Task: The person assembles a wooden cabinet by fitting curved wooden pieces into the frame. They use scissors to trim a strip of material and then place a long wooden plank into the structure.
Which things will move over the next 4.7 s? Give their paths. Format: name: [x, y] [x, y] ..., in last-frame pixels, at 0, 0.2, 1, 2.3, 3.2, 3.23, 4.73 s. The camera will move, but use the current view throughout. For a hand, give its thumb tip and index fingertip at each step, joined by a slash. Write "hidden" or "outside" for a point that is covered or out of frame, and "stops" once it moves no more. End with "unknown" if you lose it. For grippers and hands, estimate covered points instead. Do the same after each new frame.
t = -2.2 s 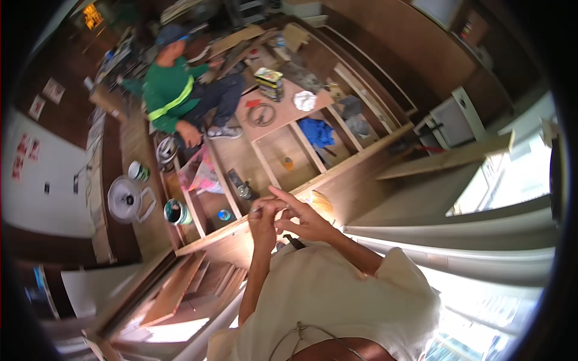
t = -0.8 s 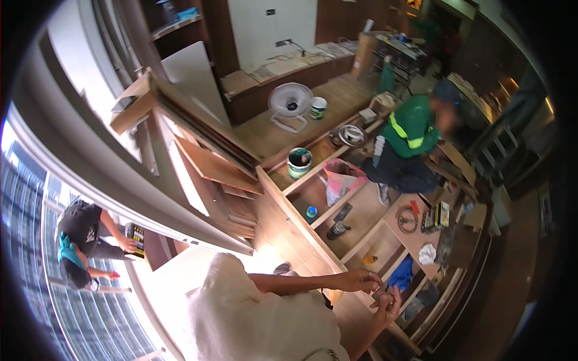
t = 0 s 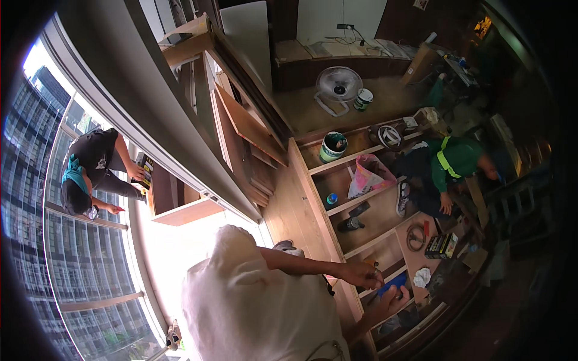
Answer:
left hand: [379, 286]/[381, 286] [378, 286]/[380, 285] [364, 270]/[369, 266] [330, 329]/[335, 327] [374, 309]/[379, 312] [375, 309]/[380, 312] [372, 317]/[372, 317]
right hand: [396, 288]/[401, 287] [389, 284]/[397, 280] [382, 261]/[386, 254] [364, 336]/[370, 337] [372, 332]/[379, 306] [373, 332]/[380, 305] [357, 329]/[377, 316]

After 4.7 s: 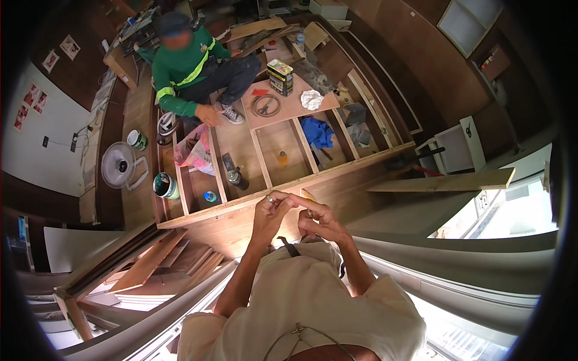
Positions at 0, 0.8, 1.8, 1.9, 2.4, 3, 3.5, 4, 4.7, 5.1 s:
left hand: [291, 202]/[293, 201] [298, 201]/[300, 200] [304, 191]/[306, 190] [303, 190]/[303, 190] [282, 191]/[286, 196] [345, 189]/[345, 178] [304, 202]/[305, 200] [295, 215]/[295, 213] [298, 216]/[299, 215] [311, 206]/[312, 208]
right hand: [300, 223]/[290, 196] [308, 222]/[296, 199] [313, 206]/[305, 186] [309, 205]/[303, 185] [357, 167]/[330, 157] [372, 188]/[343, 178] [323, 227]/[307, 200] [316, 233]/[299, 215] [314, 234]/[300, 216] [334, 198]/[327, 194]

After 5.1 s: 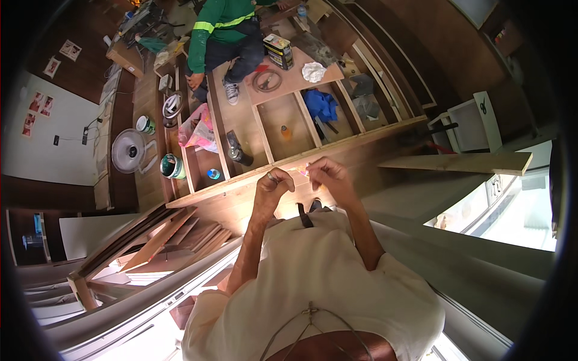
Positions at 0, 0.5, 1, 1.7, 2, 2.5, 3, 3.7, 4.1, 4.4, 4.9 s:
left hand: [290, 182]/[289, 183] [298, 180]/[299, 183] [274, 151]/[272, 144] [245, 159]/[251, 161] [243, 154]/[247, 155] [226, 160]/[236, 156] [226, 143]/[229, 143] [264, 143]/[265, 143] [267, 132]/[267, 132] [264, 125]/[266, 120] [230, 128]/[236, 122]
right hand: [312, 173]/[306, 169] [313, 165]/[310, 165] [286, 143]/[281, 136] [257, 163]/[245, 139] [248, 160]/[248, 132] [233, 159]/[228, 134] [226, 142]/[221, 118] [266, 136]/[253, 121] [271, 123]/[254, 111] [276, 116]/[260, 103] [249, 141]/[228, 120]

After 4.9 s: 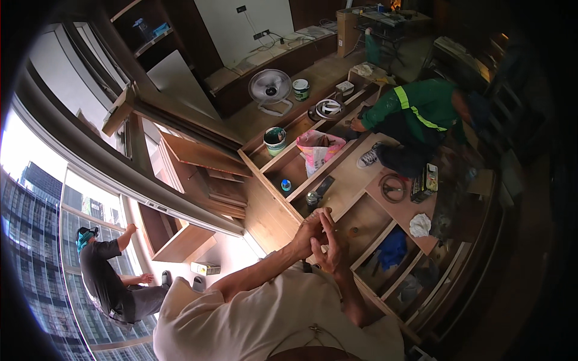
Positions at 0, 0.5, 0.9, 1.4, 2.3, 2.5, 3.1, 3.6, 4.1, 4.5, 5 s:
left hand: [322, 212]/[330, 213] [331, 200]/[340, 208] [321, 196]/[331, 212] [325, 200]/[337, 216] [345, 225]/[351, 229] [347, 223]/[351, 228] [351, 219]/[350, 223] [327, 236]/[328, 242] [327, 221]/[323, 228] [321, 225]/[316, 229] [331, 221]/[324, 225]
right hand: [315, 240]/[325, 213] [324, 237]/[349, 202] [317, 242]/[338, 205] [332, 244]/[348, 202] [342, 258]/[366, 224] [340, 253]/[361, 223] [338, 236]/[366, 221] [311, 246]/[335, 233] [305, 241]/[324, 218] [301, 238]/[322, 218] [304, 236]/[327, 218]

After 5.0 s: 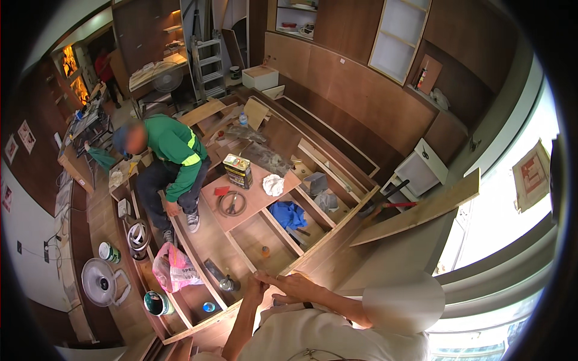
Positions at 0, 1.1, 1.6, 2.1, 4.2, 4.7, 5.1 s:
left hand: [262, 270]/[265, 278] [261, 262]/[267, 265] [258, 273]/[259, 272] [247, 271]/[250, 274] [288, 263]/[288, 263] [270, 290]/[270, 291] [267, 291]/[268, 292]
right hand: [277, 296]/[262, 274] [270, 267]/[265, 260] [248, 283]/[243, 274] [253, 278]/[245, 273] [319, 245]/[310, 237] [315, 245]/[302, 234] [318, 235]/[308, 229]

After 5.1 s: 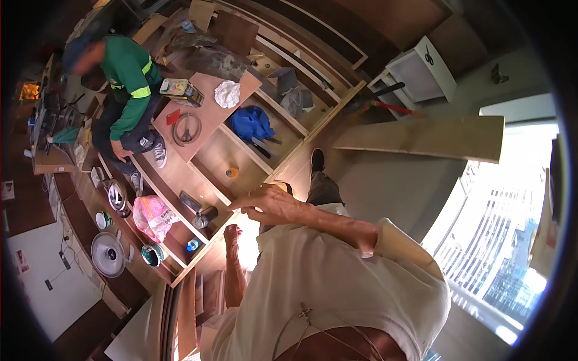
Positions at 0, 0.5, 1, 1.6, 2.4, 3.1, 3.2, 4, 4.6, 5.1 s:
left hand: [236, 226]/[237, 226] [267, 221]/[267, 221] [278, 200]/[278, 202] [282, 177]/[282, 179] [284, 174]/[283, 175] [306, 153]/[307, 156] [309, 166]/[311, 168] [307, 170]/[305, 175] [307, 183]/[307, 187] [309, 180]/[309, 183]
right hand: [248, 209]/[232, 204] [321, 111]/[310, 108] [362, 89]/[359, 82] [357, 88]/[353, 82] [337, 90]/[334, 89] [357, 50]/[355, 47] [355, 50]/[352, 45] [361, 46]/[358, 41] [357, 43]/[356, 43] [339, 44]/[335, 43]

